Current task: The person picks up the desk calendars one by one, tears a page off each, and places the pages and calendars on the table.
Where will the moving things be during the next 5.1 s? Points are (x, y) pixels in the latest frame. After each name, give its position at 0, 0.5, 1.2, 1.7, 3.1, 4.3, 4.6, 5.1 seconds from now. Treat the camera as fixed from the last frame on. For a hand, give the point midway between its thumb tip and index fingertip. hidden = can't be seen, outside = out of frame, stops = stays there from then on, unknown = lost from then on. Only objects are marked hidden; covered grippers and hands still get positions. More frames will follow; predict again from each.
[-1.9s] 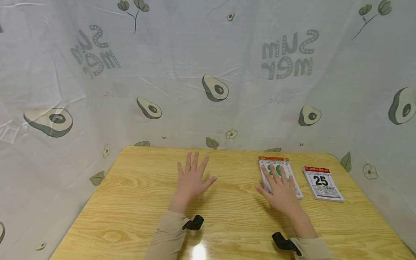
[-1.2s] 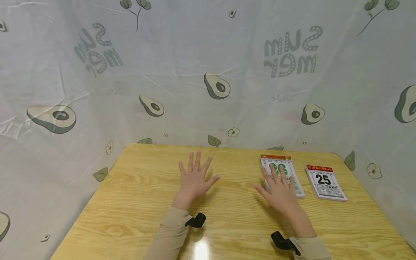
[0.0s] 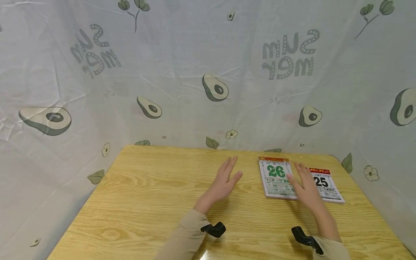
left hand: (243, 164) (248, 159) (253, 166) (255, 169) (258, 171) stops
right hand: (296, 168) (306, 169) (311, 172) (310, 172) (308, 175) (301, 184) stops

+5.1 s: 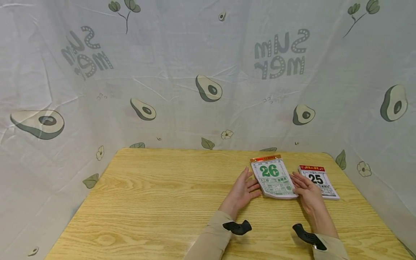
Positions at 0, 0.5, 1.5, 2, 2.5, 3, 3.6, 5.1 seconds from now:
larger tear-off calendar with red and gold header: (273, 177) (271, 178) (269, 179) (268, 173) (266, 166) (263, 164) (256, 161) (239, 164)
left hand: (254, 170) (259, 174) (258, 179) (257, 177) (254, 171) (249, 168) (242, 165) (226, 163)
right hand: (297, 179) (295, 180) (291, 179) (290, 176) (289, 173) (284, 172) (279, 169) (262, 174)

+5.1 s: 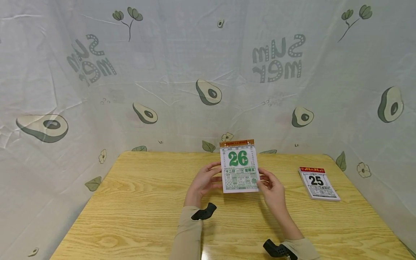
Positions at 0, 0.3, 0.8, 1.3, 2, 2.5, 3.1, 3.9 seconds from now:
right hand: (262, 175) (261, 176) (259, 176) (259, 175) (260, 172) (251, 176) (239, 189) (239, 191)

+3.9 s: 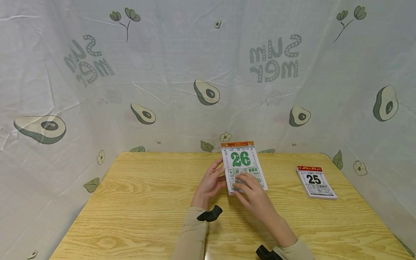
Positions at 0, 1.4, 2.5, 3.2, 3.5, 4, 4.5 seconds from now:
calendar page with green 26: hidden (246, 167) (250, 168) (248, 166) (248, 165) (252, 165) (256, 159)
right hand: (238, 190) (244, 184) (257, 176) (261, 174) (264, 172) (271, 165) (274, 151)

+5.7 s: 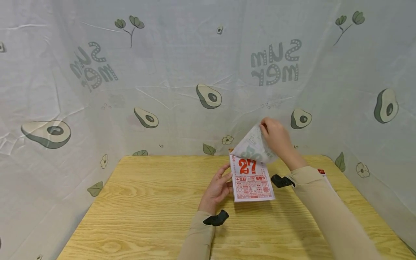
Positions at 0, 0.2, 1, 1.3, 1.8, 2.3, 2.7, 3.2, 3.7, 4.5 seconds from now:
larger tear-off calendar with red and gold header: (251, 175) (251, 175) (251, 174) (252, 175) (251, 174) (251, 174) (250, 173) (237, 167) stops
calendar page with green 26: (254, 147) (254, 146) (255, 148) (256, 148) (256, 148) (257, 149) (257, 149) (249, 148) (240, 170) (240, 169)
left hand: (236, 168) (236, 168) (236, 168) (237, 168) (236, 168) (237, 168) (235, 168) (223, 164) stops
right hand: (265, 126) (264, 125) (265, 128) (266, 128) (269, 130) (271, 131) (272, 132) (284, 130) (270, 130) (260, 147)

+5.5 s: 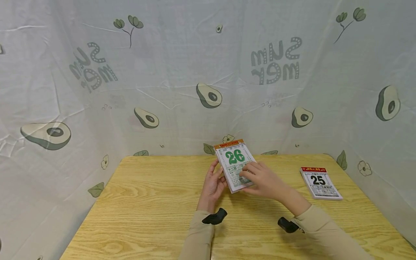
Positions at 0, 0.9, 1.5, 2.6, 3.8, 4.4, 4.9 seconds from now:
larger tear-off calendar with red and gold header: (238, 165) (239, 166) (241, 168) (245, 170) (244, 170) (240, 168) (241, 168)
calendar page with green 26: (239, 167) (238, 162) (238, 157) (245, 148) (251, 146) (254, 143) (255, 144)
right hand: (243, 183) (245, 174) (250, 154) (258, 138) (270, 135) (275, 135) (276, 135)

